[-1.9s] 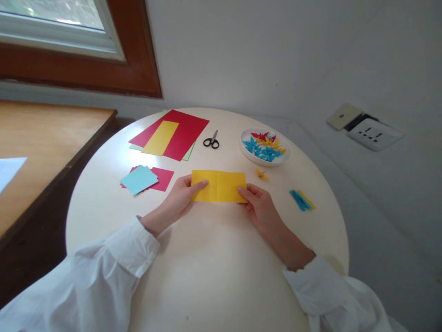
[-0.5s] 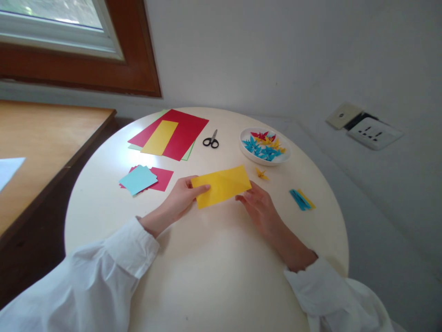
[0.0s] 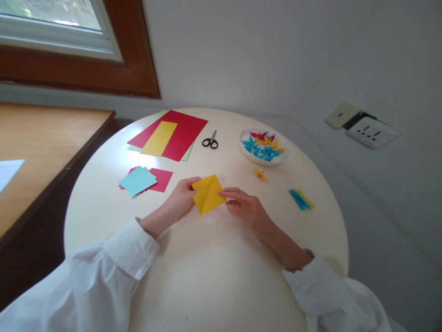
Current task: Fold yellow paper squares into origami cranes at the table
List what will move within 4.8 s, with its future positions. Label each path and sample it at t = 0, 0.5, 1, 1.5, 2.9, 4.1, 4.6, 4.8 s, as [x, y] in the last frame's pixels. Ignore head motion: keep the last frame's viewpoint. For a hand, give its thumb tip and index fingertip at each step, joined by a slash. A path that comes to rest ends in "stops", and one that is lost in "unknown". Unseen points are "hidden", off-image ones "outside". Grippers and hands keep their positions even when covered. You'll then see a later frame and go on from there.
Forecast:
yellow origami paper: [209, 195] [215, 213] [220, 220] [217, 211] [216, 182] [221, 175] [222, 171] [222, 169]
left hand: [214, 192]/[208, 192] [216, 190]/[215, 195] [221, 201]/[218, 208] [217, 194]/[215, 200] [212, 170]/[211, 174] [208, 168]/[205, 172] stops
right hand: [227, 206]/[218, 196] [225, 205]/[225, 210] [226, 204]/[225, 204] [232, 200]/[230, 203] [217, 166]/[219, 173] [227, 161]/[227, 167] [229, 158]/[228, 165] [230, 158]/[228, 164]

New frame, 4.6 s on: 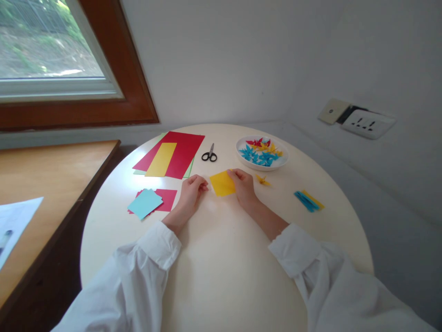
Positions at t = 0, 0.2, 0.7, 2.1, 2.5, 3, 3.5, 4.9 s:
yellow origami paper: [222, 184] [222, 182] [222, 180] [224, 208] [233, 221] stops
left hand: [206, 181]/[205, 184] [208, 180]/[208, 184] [213, 178]/[211, 180] [224, 198]/[218, 205] [220, 212]/[221, 211] [218, 221]/[221, 217] [214, 224]/[223, 212] [224, 226]/[224, 208]
right hand: [228, 171]/[227, 176] [228, 170]/[227, 176] [229, 168]/[227, 173] [227, 189]/[222, 181] [239, 200]/[233, 199] [239, 201]/[233, 203] [240, 200]/[232, 199] [242, 202]/[235, 195]

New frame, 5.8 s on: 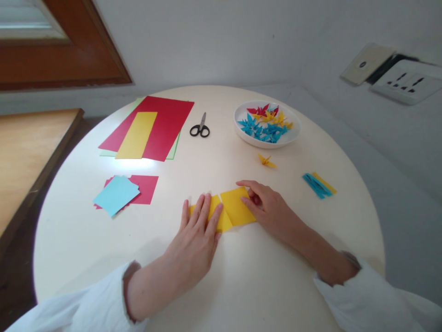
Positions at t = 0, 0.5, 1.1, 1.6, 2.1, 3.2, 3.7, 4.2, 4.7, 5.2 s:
yellow origami paper: [224, 211] [220, 213] [215, 215] [216, 216] [218, 218] [209, 217] [207, 214] [209, 207] [214, 206] [216, 214]
yellow paper square: hidden hidden [243, 208] [246, 207] [245, 179] [229, 172] stops
left hand: [217, 232]/[222, 206] [217, 231]/[222, 205] [217, 231]/[222, 206] [218, 231]/[222, 206] [213, 216]/[218, 200] [201, 207]/[204, 198] [194, 209]/[209, 200] [198, 216]/[207, 212] [205, 216]/[206, 221] [209, 223]/[209, 223]
right hand: [245, 196]/[235, 186] [248, 199]/[240, 187] [249, 202]/[239, 191] [252, 200]/[241, 189] [256, 182]/[248, 180] [212, 231]/[206, 215] [219, 222]/[211, 217] [226, 212]/[215, 213] [225, 218]/[220, 218] [228, 211]/[229, 219]

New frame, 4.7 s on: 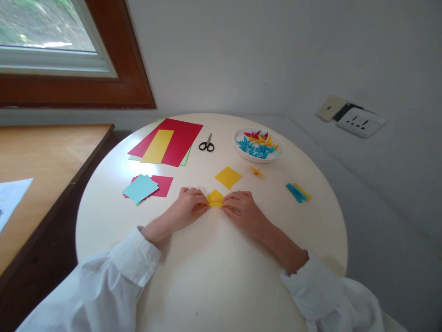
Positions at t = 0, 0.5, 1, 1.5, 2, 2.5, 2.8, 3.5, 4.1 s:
left hand: [209, 205]/[209, 211] [212, 210]/[211, 211] [207, 212]/[213, 211] [209, 217]/[214, 213] [209, 217]/[214, 213] [209, 218]/[215, 212] [215, 224]/[219, 208] [216, 227]/[218, 207] [216, 229]/[217, 207]
right hand: [223, 209]/[220, 209] [226, 204]/[227, 211] [223, 201]/[224, 207] [222, 201]/[224, 207] stops

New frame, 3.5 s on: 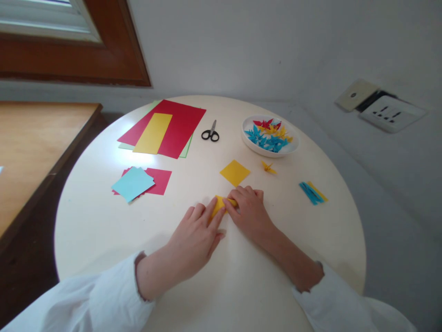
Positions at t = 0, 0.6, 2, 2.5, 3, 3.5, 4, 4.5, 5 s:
left hand: [222, 232]/[224, 208] [223, 235]/[224, 208] [225, 237]/[230, 210] [224, 237]/[229, 212] [224, 237]/[228, 213] [225, 231]/[225, 204] [221, 229]/[219, 211] [215, 229]/[212, 225] [221, 228]/[224, 214]
right hand: [226, 199]/[229, 206] [226, 199]/[229, 204] [228, 198]/[229, 203] [229, 198]/[231, 193] [242, 194]/[235, 193] [235, 204]/[221, 200] stops

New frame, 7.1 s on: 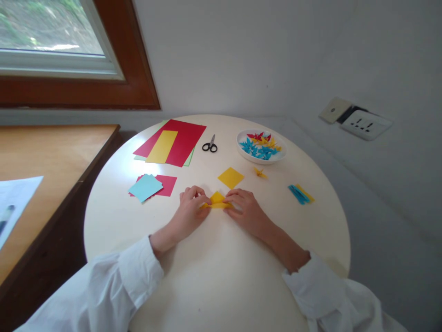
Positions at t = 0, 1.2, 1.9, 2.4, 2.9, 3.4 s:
yellow origami paper: [217, 200] [221, 197] [222, 200] [221, 203] [222, 207] [222, 210]
left hand: [207, 207]/[211, 205] [212, 206]/[214, 202] [208, 204]/[209, 203] [210, 207]/[211, 207] [211, 209]/[213, 207] [216, 213]/[218, 211]
right hand: [227, 208]/[224, 203] [233, 203]/[223, 194] [230, 205]/[229, 202] [229, 208]/[228, 209] [228, 211]/[229, 206] [226, 211]/[224, 208]

